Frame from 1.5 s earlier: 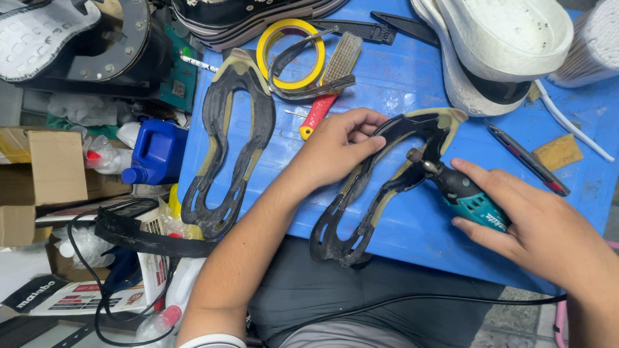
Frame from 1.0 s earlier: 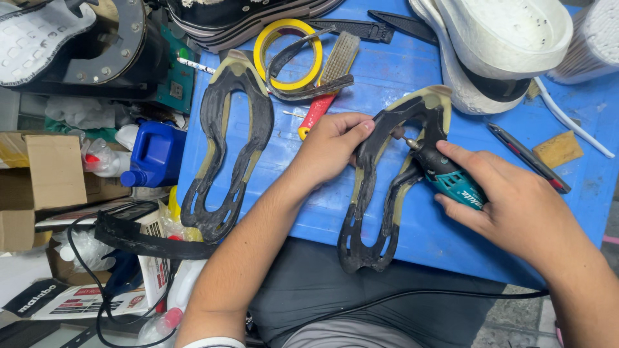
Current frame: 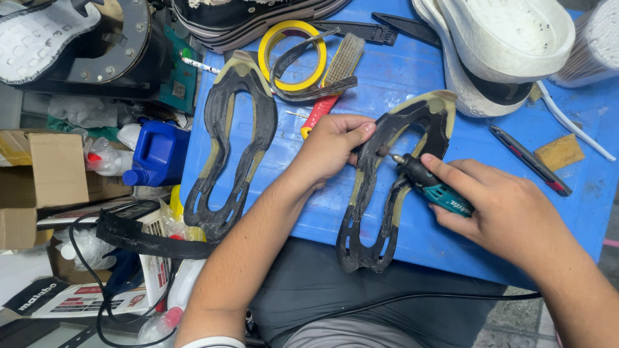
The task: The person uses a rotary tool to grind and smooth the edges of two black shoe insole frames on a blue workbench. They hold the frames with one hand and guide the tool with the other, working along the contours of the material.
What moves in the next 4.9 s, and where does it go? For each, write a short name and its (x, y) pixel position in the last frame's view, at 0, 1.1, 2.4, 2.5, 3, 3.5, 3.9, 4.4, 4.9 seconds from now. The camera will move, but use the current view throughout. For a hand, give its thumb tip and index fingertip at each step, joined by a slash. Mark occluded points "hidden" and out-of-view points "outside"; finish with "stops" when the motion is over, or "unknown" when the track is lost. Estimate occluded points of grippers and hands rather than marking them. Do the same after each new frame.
teal and black rotary tool: (435, 187) (432, 185) (435, 211) (441, 201) (429, 225) (430, 224) (455, 223) (455, 191) (438, 175)
black and tan insole frame: (392, 179) (395, 181) (392, 180) (392, 179) (393, 179) (392, 180) (391, 180) (372, 178) (372, 178)
left hand: (372, 127)/(385, 130) (372, 128)/(388, 129) (373, 125)/(389, 125) (371, 127)/(389, 127) (373, 125)/(388, 123) (375, 127)/(388, 122) (383, 129)/(388, 121) (421, 236)/(408, 203) (449, 273)/(435, 231)
right hand: (436, 212)/(426, 158) (432, 213)/(413, 156) (447, 237)/(414, 185) (448, 231)/(419, 178) (441, 248)/(403, 201) (442, 250)/(405, 207) (449, 252)/(428, 194) (458, 195)/(441, 143) (461, 161)/(428, 122)

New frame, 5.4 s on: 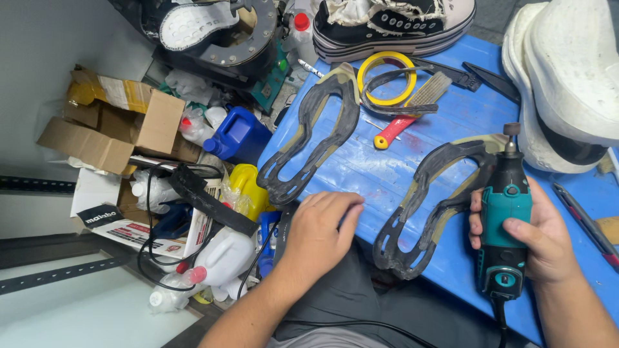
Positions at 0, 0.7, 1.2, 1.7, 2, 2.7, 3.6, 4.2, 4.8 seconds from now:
teal and black rotary tool: (506, 217) (524, 221) (548, 247) (571, 242) (570, 245) (553, 238) (530, 227) (541, 222) (513, 221)
black and tan insole frame: (437, 200) (437, 200) (437, 200) (437, 200) (438, 203) (311, 163) (324, 159) stops
black and tan insole frame: (314, 135) (319, 152) (388, 165) (484, 212) (483, 222) (472, 218) (443, 194) (423, 203) (421, 193)
left hand: (355, 204)/(354, 196) (296, 192)/(290, 186) (381, 257)/(370, 242) (412, 262)/(420, 247) (436, 206)/(432, 164) (300, 161)/(287, 137) (436, 156)/(440, 143) (432, 154)/(427, 151) (430, 157)/(426, 132)
right hand: (509, 224)/(499, 180) (524, 221)/(517, 177) (580, 259)/(514, 216) (599, 257)/(544, 203) (594, 262)/(538, 204) (578, 251)/(523, 200) (543, 226)/(505, 183) (547, 222)/(523, 183) (514, 216)/(504, 179)

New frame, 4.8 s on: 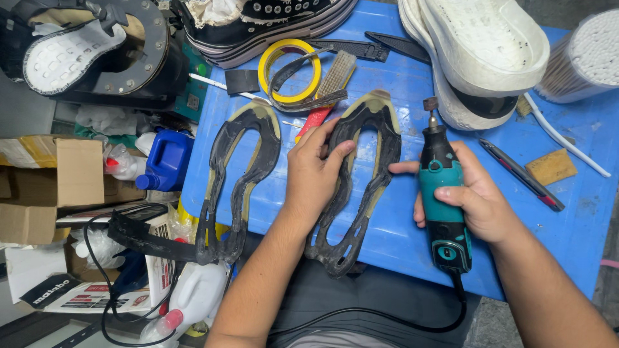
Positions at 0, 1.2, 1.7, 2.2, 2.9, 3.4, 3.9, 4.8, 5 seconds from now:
teal and black rotary tool: (442, 193) (441, 196) (429, 189) (454, 196) (453, 194) (446, 197) (446, 196) (447, 188) (450, 186)
black and tan insole frame: (356, 182) (361, 187) (354, 171) (362, 182) (367, 184) (370, 184) (369, 184) (364, 189) (365, 189)
left hand: (353, 145)/(343, 120) (384, 166)/(376, 158) (434, 272)/(416, 211) (369, 130)/(364, 117) (397, 122)/(395, 91) (396, 119)/(393, 86) (397, 120)/(393, 87) (393, 112)/(398, 100) (393, 114)/(399, 104)
right hand: (441, 189)/(428, 150) (435, 183)/(419, 153) (437, 164)/(418, 152) (447, 195)/(437, 153) (438, 218)/(435, 163) (438, 224)/(427, 169) (437, 223)/(428, 169) (438, 213)/(430, 162) (440, 212)/(431, 160)

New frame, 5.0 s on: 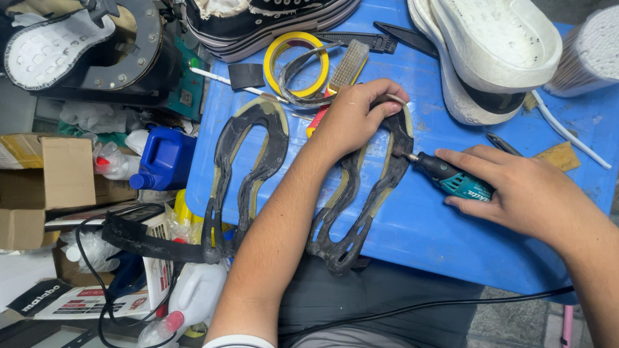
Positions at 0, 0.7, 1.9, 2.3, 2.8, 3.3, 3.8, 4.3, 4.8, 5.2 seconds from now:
teal and black rotary tool: (456, 180) (454, 196) (458, 204) (458, 204) (457, 207) (455, 210) (450, 216) (451, 213) (466, 216) (493, 223)
left hand: (397, 107)/(403, 97) (404, 105)/(401, 85) (410, 109)/(397, 86) (409, 109)/(396, 85) (409, 110)/(395, 86) (409, 110)/(396, 87) (410, 110)/(396, 86) (411, 105)/(397, 82) (399, 136)/(424, 122) (391, 134)/(404, 133)
right hand: (446, 206)/(436, 154) (448, 221)/(439, 170) (455, 228)/(446, 177) (454, 227)/(447, 179) (456, 231)/(448, 184) (453, 233)/(440, 181) (452, 239)/(430, 189) (453, 236)/(430, 186) (457, 241)/(440, 186) (479, 251)/(465, 193)

